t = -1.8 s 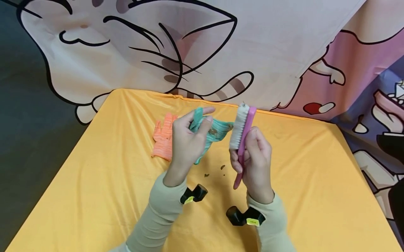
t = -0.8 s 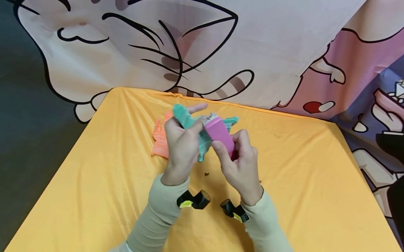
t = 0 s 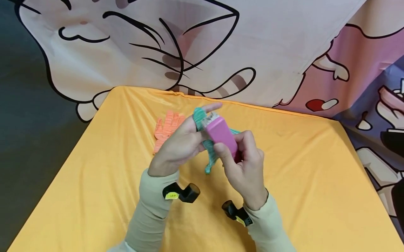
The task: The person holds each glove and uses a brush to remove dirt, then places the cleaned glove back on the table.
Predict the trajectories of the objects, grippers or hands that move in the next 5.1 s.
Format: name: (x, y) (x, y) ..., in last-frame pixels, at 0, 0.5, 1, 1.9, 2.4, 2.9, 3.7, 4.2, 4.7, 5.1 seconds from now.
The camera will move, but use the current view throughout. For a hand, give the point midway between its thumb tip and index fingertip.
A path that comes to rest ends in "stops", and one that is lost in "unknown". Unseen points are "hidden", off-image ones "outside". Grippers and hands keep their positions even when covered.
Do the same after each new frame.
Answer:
green striped glove: (208, 140) (195, 127) (211, 135) (212, 133) (208, 133) (210, 129) (205, 126) (187, 121) (175, 119) (165, 117)
pink scrub brush: (222, 137) (238, 130) (230, 134) (254, 123) (225, 132) (240, 130) (242, 129) (216, 139) (222, 135) (211, 141)
left hand: (220, 119) (192, 104) (218, 113) (213, 119) (212, 114) (210, 106) (200, 119) (182, 97) unknown
right hand: (223, 147) (239, 138) (234, 141) (252, 128) (227, 142) (241, 138) (240, 138) (219, 146) (222, 145) (213, 148)

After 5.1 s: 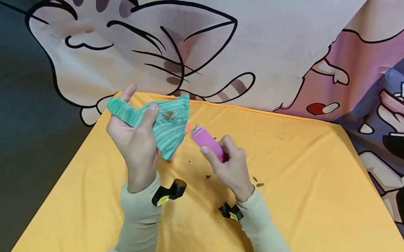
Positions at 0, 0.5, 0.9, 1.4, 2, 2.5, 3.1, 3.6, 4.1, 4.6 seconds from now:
green striped glove: (164, 120) (209, 138) (179, 124) (198, 138) (197, 127) (182, 124) (198, 134) (191, 123) (194, 122) (199, 130)
pink scrub brush: (209, 144) (227, 133) (218, 138) (216, 141) (224, 135) (209, 144) (216, 138) (221, 145) (211, 146) (225, 135)
left hand: (150, 94) (210, 115) (173, 101) (200, 113) (194, 106) (174, 101) (196, 107) (180, 100) (184, 103) (193, 104)
right hand: (211, 151) (226, 144) (220, 147) (217, 150) (223, 144) (211, 153) (218, 149) (223, 154) (214, 158) (225, 149)

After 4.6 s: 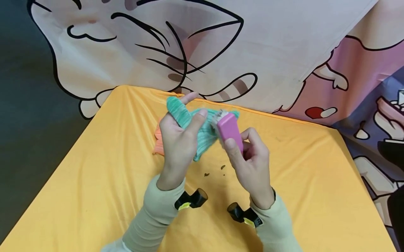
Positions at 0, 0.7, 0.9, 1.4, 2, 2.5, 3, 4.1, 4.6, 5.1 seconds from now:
green striped glove: (205, 127) (196, 117) (195, 114) (207, 121) (197, 121) (212, 132) (193, 117) (197, 125) (206, 132) (190, 114)
pink scrub brush: (230, 134) (220, 153) (229, 147) (249, 133) (210, 145) (235, 127) (212, 151) (217, 135) (224, 125) (213, 132)
left hand: (200, 101) (181, 95) (181, 93) (197, 96) (186, 97) (210, 105) (185, 95) (200, 102) (212, 111) (179, 94)
right hand: (229, 147) (221, 163) (233, 155) (249, 143) (215, 156) (234, 140) (214, 159) (220, 146) (225, 128) (216, 140)

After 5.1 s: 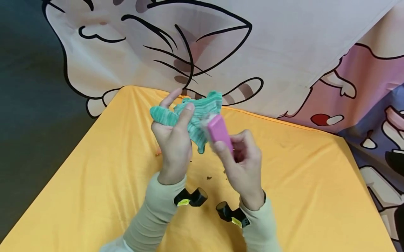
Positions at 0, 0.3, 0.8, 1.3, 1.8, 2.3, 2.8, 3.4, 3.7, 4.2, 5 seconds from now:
green striped glove: (197, 117) (223, 130) (187, 118) (204, 124) (197, 119) (219, 124) (218, 125) (220, 126) (216, 125) (218, 127) (214, 125)
pink scrub brush: (219, 135) (249, 131) (197, 144) (223, 129) (233, 139) (249, 137) (242, 134) (240, 134) (239, 132) (239, 132) (246, 133)
left hand: (187, 97) (219, 111) (179, 96) (205, 107) (184, 92) (210, 102) (220, 110) (220, 113) (215, 112) (211, 112) (205, 105)
right hand: (222, 144) (244, 140) (203, 152) (225, 140) (232, 148) (223, 139) (228, 139) (230, 146) (228, 142) stops

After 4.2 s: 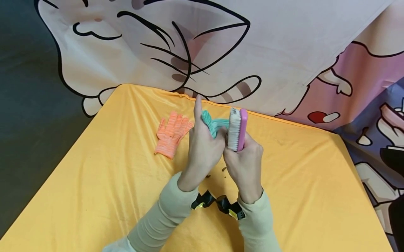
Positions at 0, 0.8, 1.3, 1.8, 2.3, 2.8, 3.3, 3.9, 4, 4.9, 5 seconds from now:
green striped glove: (217, 125) (213, 124) (210, 125) (193, 113) (210, 122) (206, 122) (205, 121) (202, 119) (199, 117) (216, 121) (215, 121)
pink scrub brush: (238, 131) (245, 132) (226, 132) (230, 136) (230, 128) (229, 137) (229, 125) (231, 148) (234, 148) (240, 121) (243, 122)
left hand: (210, 110) (204, 103) (205, 104) (184, 97) (211, 108) (198, 108) unknown
right hand: (226, 139) (228, 139) (225, 146) (228, 149) (234, 136) (235, 147) (231, 138) (240, 156) (241, 155) (242, 129) (243, 128)

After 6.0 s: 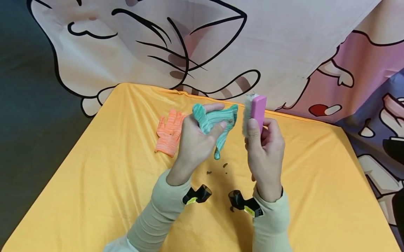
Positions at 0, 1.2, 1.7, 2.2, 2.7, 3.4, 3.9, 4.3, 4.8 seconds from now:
green striped glove: (216, 122) (212, 124) (212, 124) (206, 125) (207, 126) (212, 130) (210, 128) (212, 129) (211, 126)
pink scrub brush: (255, 118) (238, 127) (236, 125) (243, 122) (232, 125) (248, 122) (237, 125) (249, 125) (249, 124)
left hand: (226, 114) (221, 116) (219, 115) (213, 117) (218, 119) (220, 120) (221, 121) (221, 120) (216, 118)
right hand: (246, 124) (234, 129) (232, 126) (236, 125) (229, 127) (242, 124) (234, 127) (243, 127) (242, 125)

